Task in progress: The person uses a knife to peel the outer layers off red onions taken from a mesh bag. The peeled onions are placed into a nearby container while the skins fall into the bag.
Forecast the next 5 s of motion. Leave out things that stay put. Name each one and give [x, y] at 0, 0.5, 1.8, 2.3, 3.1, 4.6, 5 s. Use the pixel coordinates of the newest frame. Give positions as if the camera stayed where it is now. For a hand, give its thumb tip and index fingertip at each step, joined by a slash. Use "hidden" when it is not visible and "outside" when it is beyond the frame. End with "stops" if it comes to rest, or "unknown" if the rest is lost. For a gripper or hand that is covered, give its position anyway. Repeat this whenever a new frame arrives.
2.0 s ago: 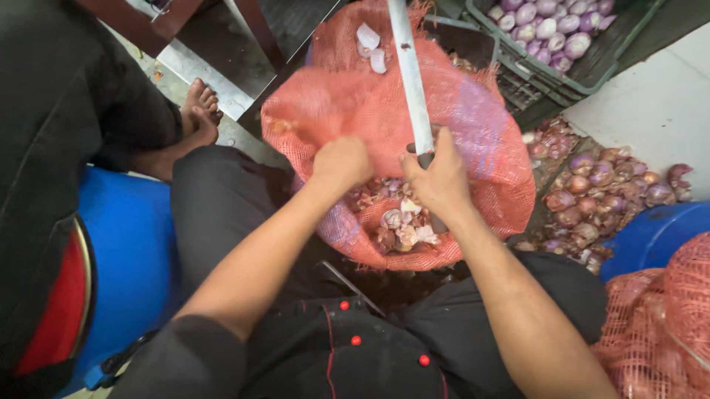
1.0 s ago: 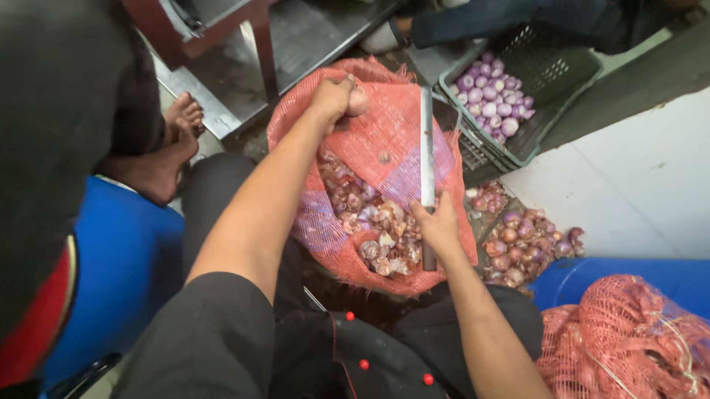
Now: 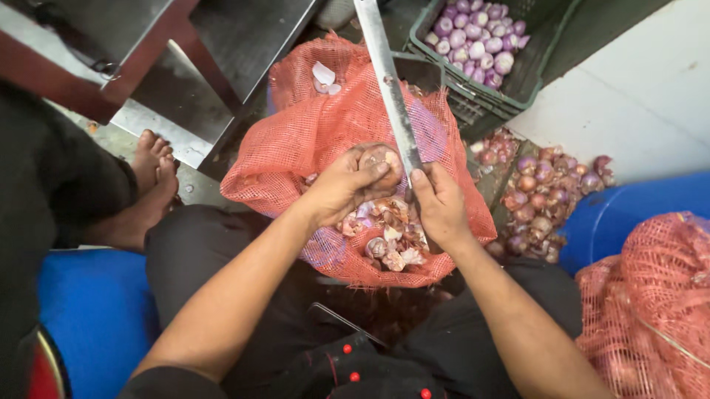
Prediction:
long steel knife: [394, 105] [382, 107] [396, 112] [377, 125] [367, 110] [359, 117] [358, 102]
red onion: [379, 167] [377, 163] [397, 163] [372, 130] [348, 131] [349, 159] [374, 164]
left hand: [384, 166]/[392, 157] [378, 156]/[387, 148] [388, 162]/[400, 142] [379, 153]/[365, 105] [367, 157]/[345, 94] [332, 122]/[365, 142] [353, 135]/[386, 146]
right hand: [416, 174]/[413, 184] [410, 175]/[411, 191] [395, 183]/[404, 182] [388, 183]/[408, 203] [401, 185]/[413, 182] [396, 185]/[396, 201] [385, 190]/[400, 189]

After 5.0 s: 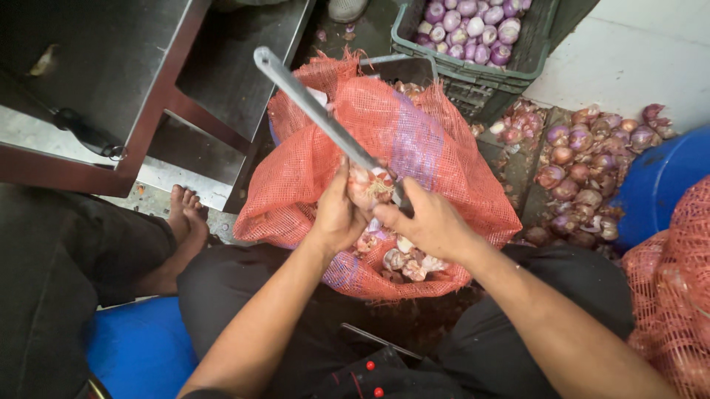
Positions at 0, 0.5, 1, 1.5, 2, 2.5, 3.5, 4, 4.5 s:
long steel knife: [336, 133] [352, 129] [306, 230] [415, 114] [427, 106] [447, 93] [484, 131] [422, 120] [398, 100]
red onion: [369, 186] [375, 179] [309, 148] [400, 181] [395, 179] [379, 182] [354, 190] [320, 175] [356, 178]
left hand: [343, 163]/[377, 166] [344, 157]/[376, 159] [269, 136]/[309, 128] [392, 164]/[397, 154] [377, 180]/[386, 151] [373, 185]/[367, 156] [330, 168]/[367, 180] [292, 161]/[326, 151] [373, 205]/[352, 152]
right hand: [380, 214]/[399, 207] [373, 205]/[388, 206] [352, 269]/[372, 257] [409, 199]/[419, 180] [438, 171]/[442, 153] [417, 206]/[421, 196] [455, 171]/[463, 166] [438, 193]/[451, 189] [437, 185]/[431, 187]

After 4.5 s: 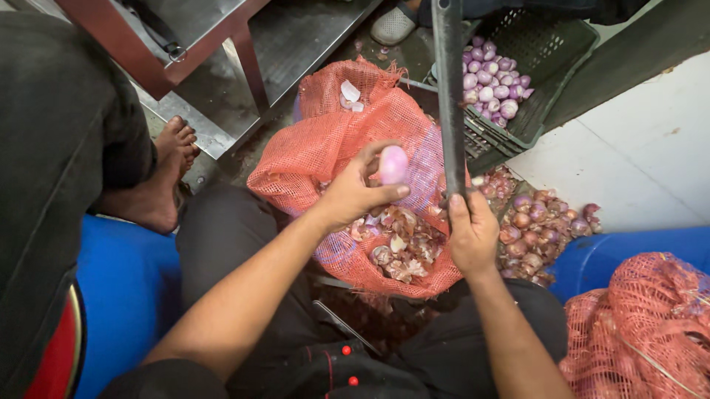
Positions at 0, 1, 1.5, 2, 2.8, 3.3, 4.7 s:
long steel knife: [451, 116] [389, 136] [355, 176] [375, 177] [460, 188] [444, 194] [432, 168]
red onion: [393, 166] [403, 204] [402, 178] [407, 213] [415, 197] [373, 169] [401, 183]
pale onion layer: hidden hidden hidden hidden hidden [401, 209] [414, 218]
left hand: [402, 194]/[394, 144] [411, 235]/[418, 190] [414, 215]/[413, 156] [400, 238]/[434, 189] [414, 226]/[423, 171] [359, 142]/[382, 158] [400, 171]/[404, 168]
right hand: [457, 199]/[448, 199] [430, 207]/[432, 216] [423, 216]/[436, 220] [434, 220]/[446, 224] [423, 213]/[436, 207] [413, 231]/[427, 218] [415, 209]/[416, 195]

